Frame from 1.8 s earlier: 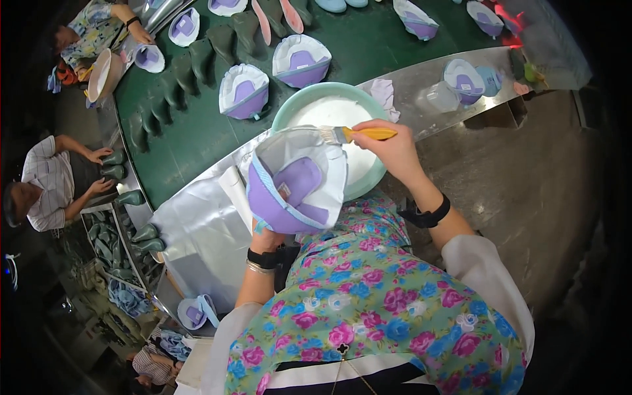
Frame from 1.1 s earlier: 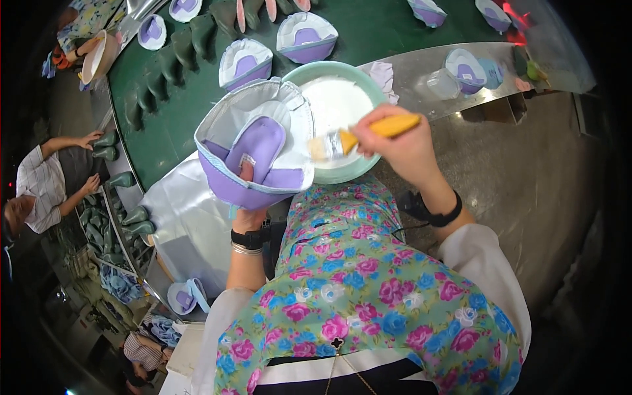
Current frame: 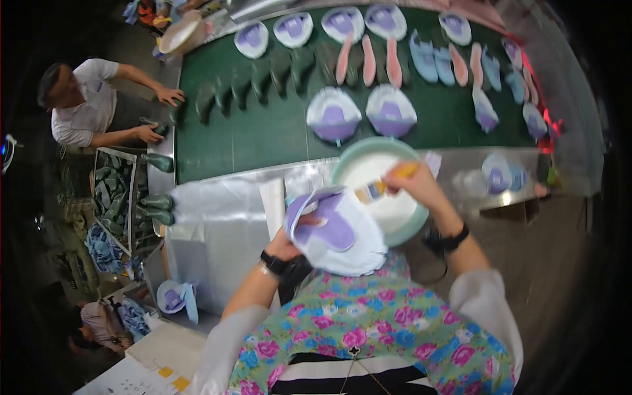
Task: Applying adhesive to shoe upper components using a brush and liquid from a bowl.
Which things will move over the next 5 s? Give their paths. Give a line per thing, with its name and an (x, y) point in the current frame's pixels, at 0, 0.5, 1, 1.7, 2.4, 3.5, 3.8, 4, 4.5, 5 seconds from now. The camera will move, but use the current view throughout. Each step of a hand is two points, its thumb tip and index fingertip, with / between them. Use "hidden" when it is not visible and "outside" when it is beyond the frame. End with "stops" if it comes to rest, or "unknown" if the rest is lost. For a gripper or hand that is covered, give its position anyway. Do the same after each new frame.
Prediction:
yellow-handled brush: (386, 184) (369, 185) (259, 205) (259, 205) (258, 217) (206, 243) (241, 244) (271, 222) (409, 185) (400, 189)
purple and white shoe upper: (334, 231) (282, 130) (321, 108) stops
purple and white shoe upper: (190, 302) (190, 302) (182, 301) (164, 269) (228, 245) (191, 239) (202, 251) (205, 269) (309, 274) (338, 261)
purple and white shoe upper: (171, 296) (171, 296) (171, 296) (176, 275) (230, 221) stops
left hand: (311, 212)/(321, 206) (274, 161)/(266, 151) (202, 309)/(179, 304) (164, 274)/(165, 267) (212, 230)/(202, 232) (225, 237)/(199, 218) (230, 251)/(201, 229) (212, 281)/(214, 244) (295, 280)/(298, 253) (315, 266)/(313, 248)
right hand: (387, 179)/(390, 182) (371, 179)/(373, 180) (243, 192)/(253, 199) (249, 196)/(258, 204) (266, 220)/(254, 218) (200, 260)/(203, 247) (241, 267)/(238, 255) (270, 222)/(268, 225) (404, 184)/(407, 184) (398, 191)/(398, 187)

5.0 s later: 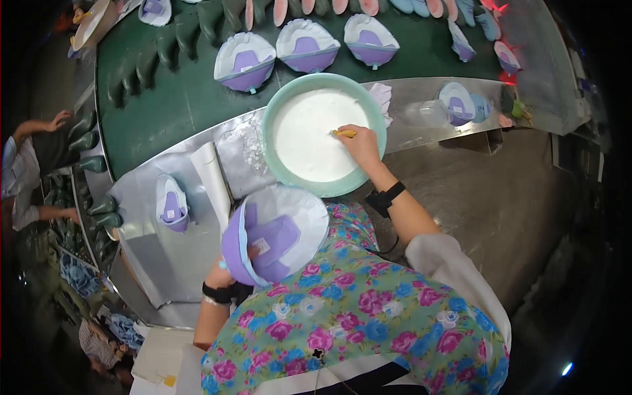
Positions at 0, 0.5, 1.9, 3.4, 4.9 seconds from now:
yellow-handled brush: (344, 133) (343, 132) (225, 156) (178, 192) (313, 136)
purple and white shoe upper: (275, 235) (302, 185) (274, 200) (220, 81) (220, 81)
purple and white shoe upper: (172, 203) (172, 203) (172, 203) (167, 171) (248, 196)
left hand: (258, 238)/(252, 218) (271, 192)/(272, 181) (250, 186)/(261, 198) (168, 187)/(160, 186) (229, 208)/(227, 193)
right hand: (341, 136)/(341, 131) (344, 143)/(340, 131) (228, 169)/(226, 160) (180, 205)/(166, 185) (313, 141)/(314, 131)

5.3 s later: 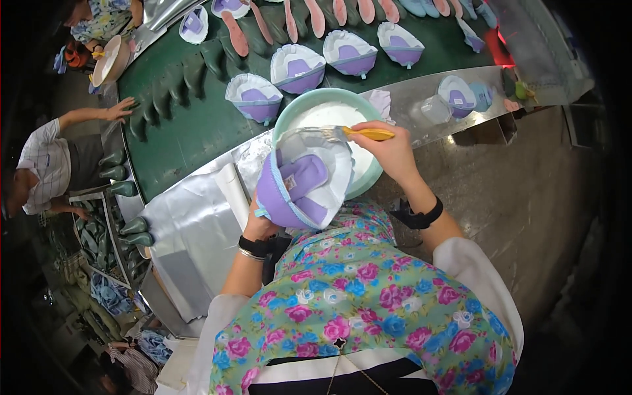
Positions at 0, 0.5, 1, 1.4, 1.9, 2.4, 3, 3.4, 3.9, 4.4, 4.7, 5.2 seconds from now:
yellow-handled brush: (357, 133) (350, 170) (338, 172) (275, 166) (314, 136) (318, 132) (294, 140) (269, 149) (305, 111) (240, 161) (201, 197) (154, 251)
purple and white shoe upper: (304, 180) (277, 150) (257, 156) (262, 198) (264, 191) (242, 109) (215, 126) stops
left hand: (282, 188)/(279, 169) (262, 169)/(255, 153) (247, 180)/(240, 163) (248, 186)/(261, 176) (252, 186)/(254, 178) (264, 122)/(252, 120) (117, 253)/(116, 239) (118, 347)/(106, 334) unknown
right hand: (356, 136)/(357, 130) (347, 162)/(351, 167) (333, 174)/(337, 171) (280, 177)/(274, 167) (311, 131)/(318, 133) (312, 99)/(314, 110) (189, 148)/(200, 155) (236, 141)/(244, 148) (272, 99)/(280, 115) (188, 167)/(197, 168) (171, 202)/(185, 199) (143, 259)/(162, 260)

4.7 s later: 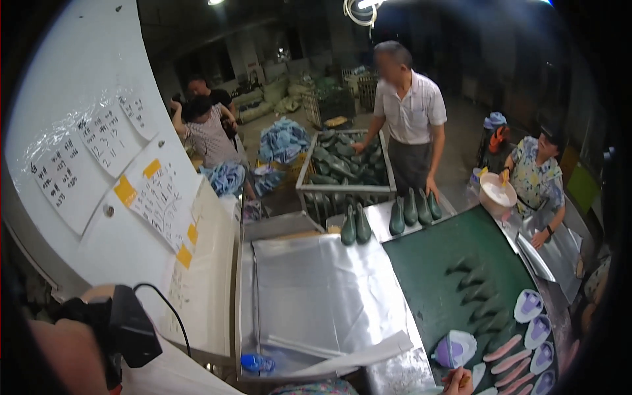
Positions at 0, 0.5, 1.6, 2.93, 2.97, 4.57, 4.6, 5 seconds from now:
yellow-handled brush: (454, 382) (432, 349) (435, 344) hidden hidden (426, 330) stops
right hand: (456, 364)/(449, 365) (424, 332)/(414, 343) (428, 329)/(423, 338) (441, 321)/(430, 329) (442, 320)/(431, 328) (422, 316)/(415, 322) stops

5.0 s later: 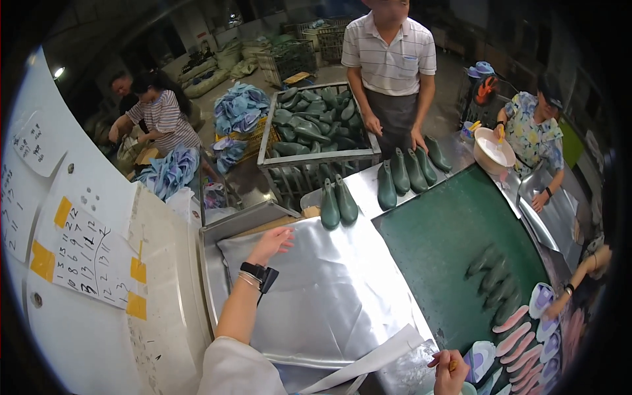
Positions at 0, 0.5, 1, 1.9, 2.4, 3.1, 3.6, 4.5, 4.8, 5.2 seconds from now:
yellow-handled brush: (450, 365) (439, 363) (435, 363) (432, 358) (422, 357) (399, 335) (401, 335) (404, 337) (402, 339) (408, 345)
left hand: (288, 230)/(294, 230) (289, 256)/(289, 247) (299, 300)/(292, 285) (295, 296)/(288, 284) (308, 301)/(298, 288) (311, 301)/(301, 288) unknown
right hand: (444, 348)/(435, 351) (432, 353)/(428, 355) (432, 356)/(428, 355) (428, 352)/(427, 354) (417, 344)/(411, 349) (387, 323)/(385, 326) (387, 322)/(387, 326) (393, 324)/(394, 325) (395, 326)/(393, 325) (401, 332)/(400, 331)

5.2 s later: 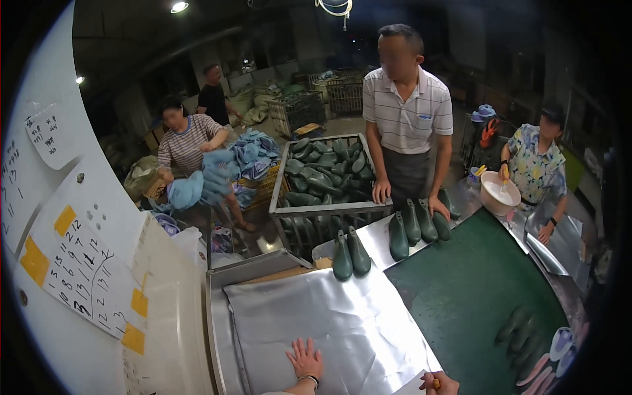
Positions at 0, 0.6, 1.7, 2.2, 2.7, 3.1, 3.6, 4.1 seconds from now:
yellow-handled brush: (434, 383) (446, 388) (443, 388) outside outside outside outside outside
stack of purple shoe uppers: hidden hidden (151, 190) (151, 190) (151, 190) (267, 349) (289, 333) (392, 362)
purple and white shoe upper: hidden hidden hidden hidden hidden (245, 348) (334, 353) (405, 343)
left hand: (320, 352)/(310, 339) (323, 350)/(313, 338) (316, 353)/(307, 340) (312, 350)/(305, 338) (313, 352)/(311, 349) (285, 358)/(285, 354) (267, 331)/(267, 322) (413, 370)/(419, 376)
right hand: (427, 372)/(425, 372) (436, 376)/(433, 377) (438, 382)/(438, 383) (453, 391)/(450, 392) outside outside outside outside

